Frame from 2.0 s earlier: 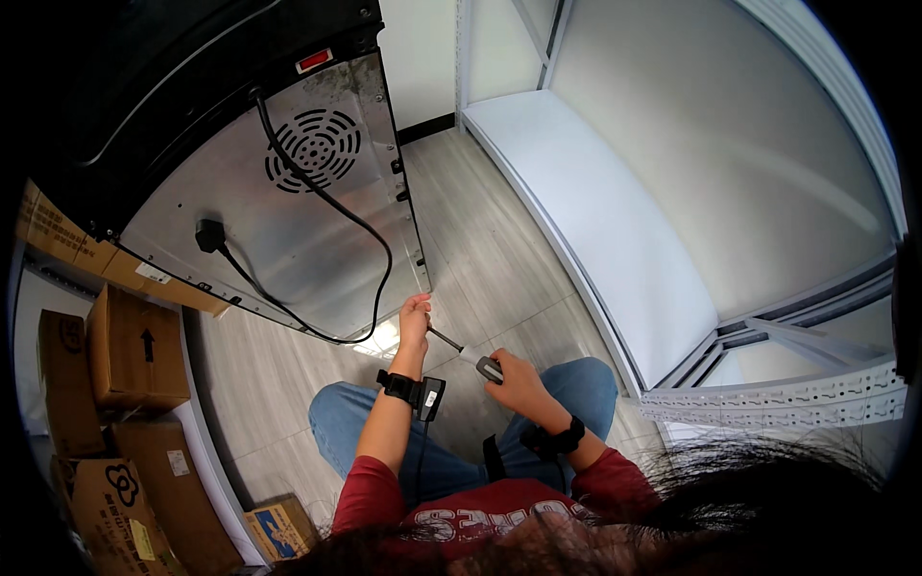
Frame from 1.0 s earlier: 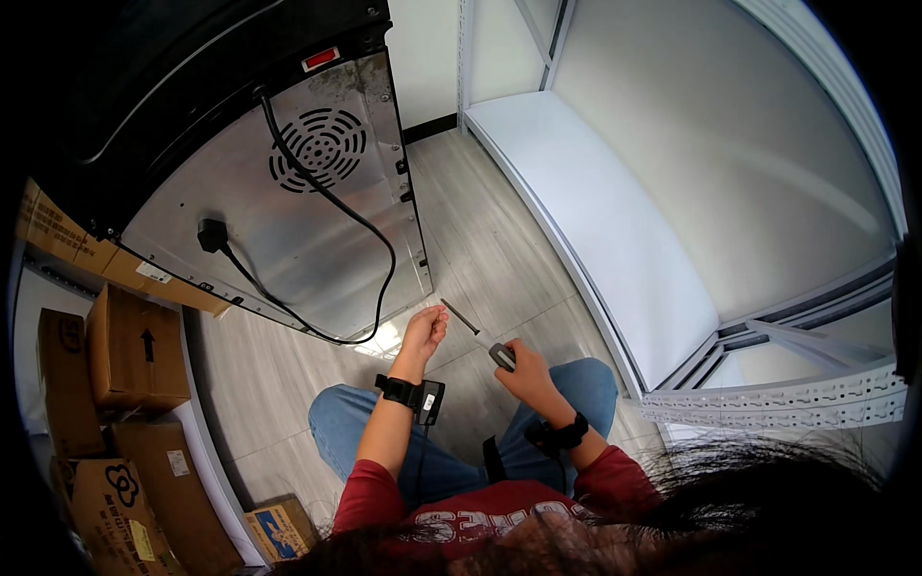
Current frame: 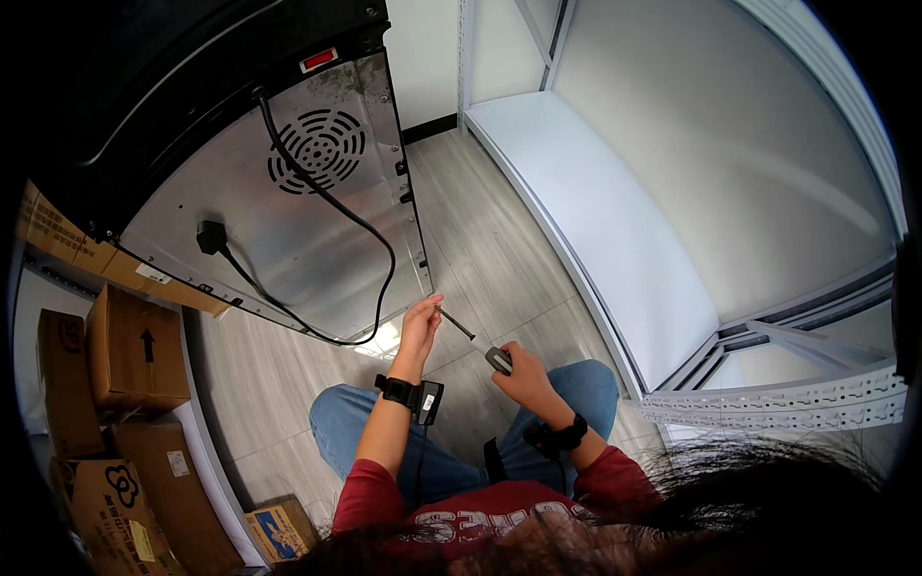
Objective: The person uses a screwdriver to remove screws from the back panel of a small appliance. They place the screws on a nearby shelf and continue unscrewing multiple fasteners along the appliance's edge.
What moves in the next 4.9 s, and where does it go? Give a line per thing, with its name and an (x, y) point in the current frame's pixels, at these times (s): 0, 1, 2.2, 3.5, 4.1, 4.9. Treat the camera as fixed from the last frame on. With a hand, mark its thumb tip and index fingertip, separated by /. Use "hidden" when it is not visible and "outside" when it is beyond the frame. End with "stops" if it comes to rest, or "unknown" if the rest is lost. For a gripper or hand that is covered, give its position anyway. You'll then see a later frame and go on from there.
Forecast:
gray-handled screwdriver: (480, 344) (467, 317) (454, 314) (451, 314) (451, 313) (453, 306)
left hand: (434, 305)/(441, 296) (441, 288)/(454, 297) (453, 304)/(452, 322) (451, 306)/(452, 321) (451, 307)/(451, 320) (454, 305)/(458, 323)
right hand: (496, 372)/(503, 354) (470, 342)/(483, 335) (457, 340)/(468, 331) (453, 338)/(463, 333) (451, 335)/(461, 329) (460, 334)/(473, 321)

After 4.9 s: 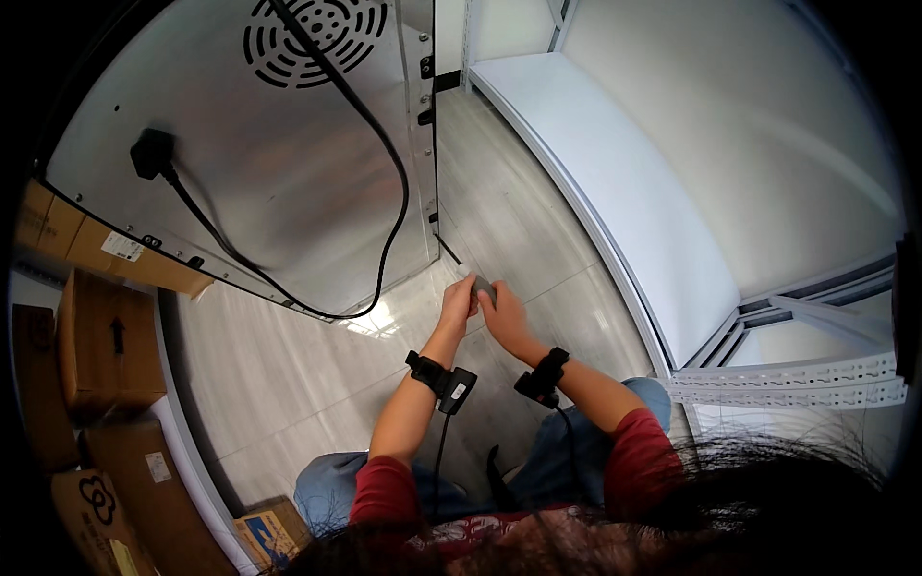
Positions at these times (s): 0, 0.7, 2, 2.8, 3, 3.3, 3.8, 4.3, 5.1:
left hand: (468, 270)/(473, 291) (466, 298)/(470, 275) (461, 289)/(470, 273) (468, 292)/(475, 268) (466, 294)/(474, 270) (466, 294)/(475, 271) (473, 292)/(480, 268) stops

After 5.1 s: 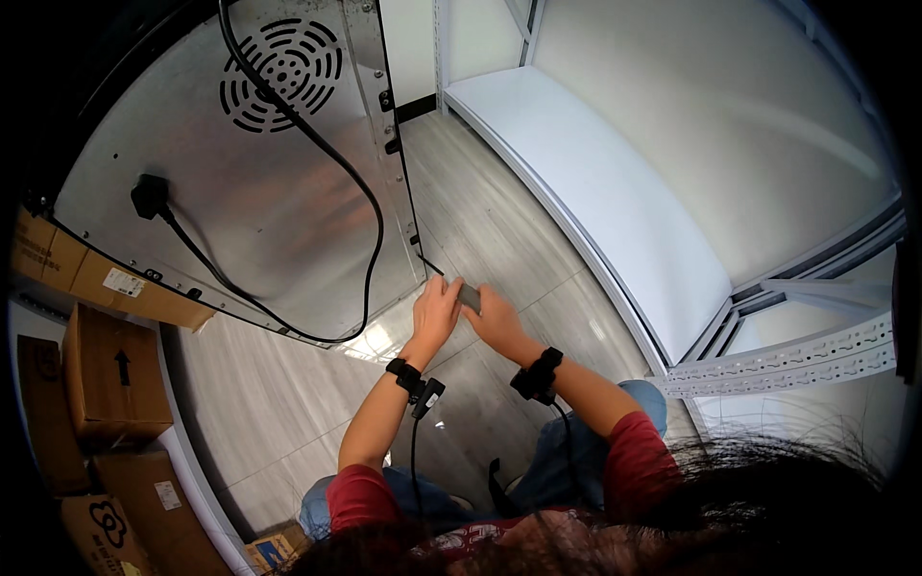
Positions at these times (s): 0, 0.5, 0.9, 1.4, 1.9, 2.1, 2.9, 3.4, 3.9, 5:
gray-handled screwdriver: (455, 285) (465, 314) (421, 367) (389, 381) (371, 390) (374, 397) (384, 403) (390, 388) (389, 382) (386, 401)
left hand: (454, 302)/(459, 280) (456, 321)/(460, 307) (372, 365)/(369, 358) (356, 355)/(362, 350) (338, 360)/(342, 356) (336, 360)/(341, 357) (347, 354)/(352, 351) (347, 356)/(354, 352) (360, 360)/(364, 355) (344, 351)/(345, 345)
right hand: (462, 304)/(478, 302) (463, 326)/(465, 317) (429, 386)/(430, 376) (392, 403)/(400, 383) (376, 416)/(383, 394) (381, 422)/(387, 398) (395, 428)/(397, 405) (392, 412)/(403, 395) (387, 403)/(398, 391) (387, 422)/(397, 406)

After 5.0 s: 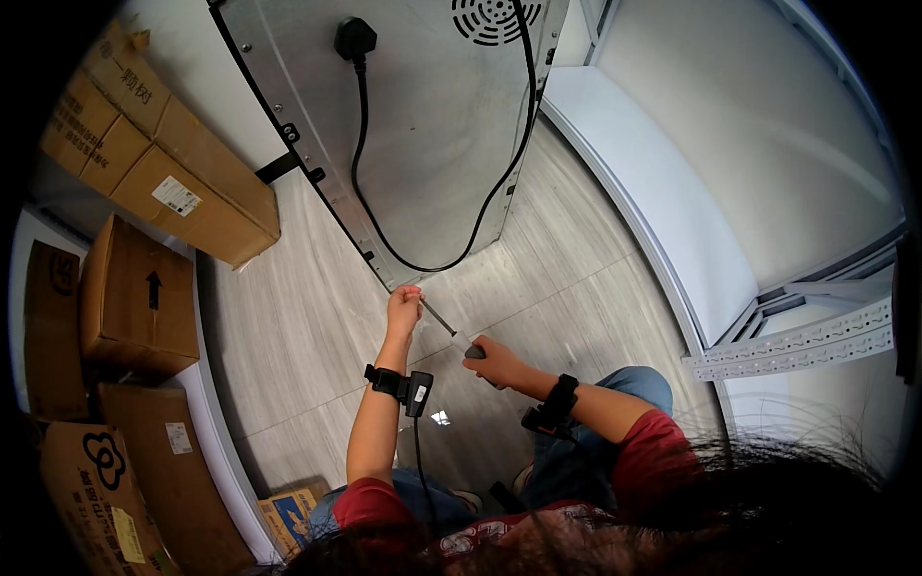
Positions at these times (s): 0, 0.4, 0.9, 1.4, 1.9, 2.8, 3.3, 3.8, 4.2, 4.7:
gray-handled screwdriver: (461, 341) (460, 341) (448, 341) (419, 319) (415, 314) (416, 312) (416, 309) (414, 307) (416, 307) (409, 304)
left hand: (416, 294)/(418, 288) (415, 293)/(418, 288) (404, 295)/(404, 293) (410, 301)/(418, 310) (408, 300)/(413, 316) (409, 301)/(418, 317) (412, 319)/(404, 299) (414, 322)/(416, 300) (418, 319)/(419, 298) (410, 318)/(410, 297)
right hand: (462, 361)/(469, 350) (460, 360)/(469, 351) (449, 357)/(455, 350) (421, 339)/(429, 331) (414, 333)/(423, 330) (422, 329)/(433, 320) (422, 322)/(433, 322) (420, 328)/(430, 316) (422, 334)/(431, 321) (418, 331)/(428, 311)

